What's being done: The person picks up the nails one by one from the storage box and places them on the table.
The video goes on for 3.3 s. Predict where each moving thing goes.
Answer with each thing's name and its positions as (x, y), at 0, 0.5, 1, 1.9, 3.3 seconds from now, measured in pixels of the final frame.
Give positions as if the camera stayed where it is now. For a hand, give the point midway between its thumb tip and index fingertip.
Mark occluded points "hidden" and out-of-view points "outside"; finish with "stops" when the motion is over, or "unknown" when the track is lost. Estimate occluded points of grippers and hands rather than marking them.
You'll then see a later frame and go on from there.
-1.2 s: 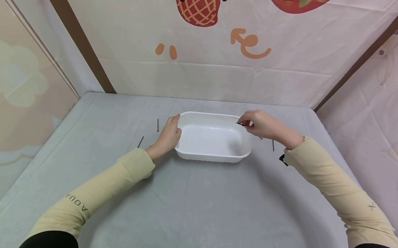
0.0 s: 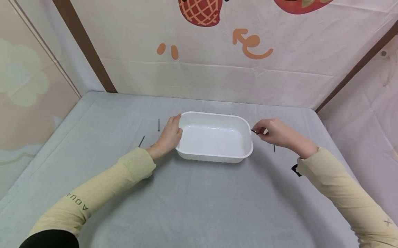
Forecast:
long dark metal nail: (256, 132) (260, 137) (262, 142) (266, 153) (266, 157)
right hand: (248, 133) (252, 138) (254, 143) (256, 152) (258, 156)

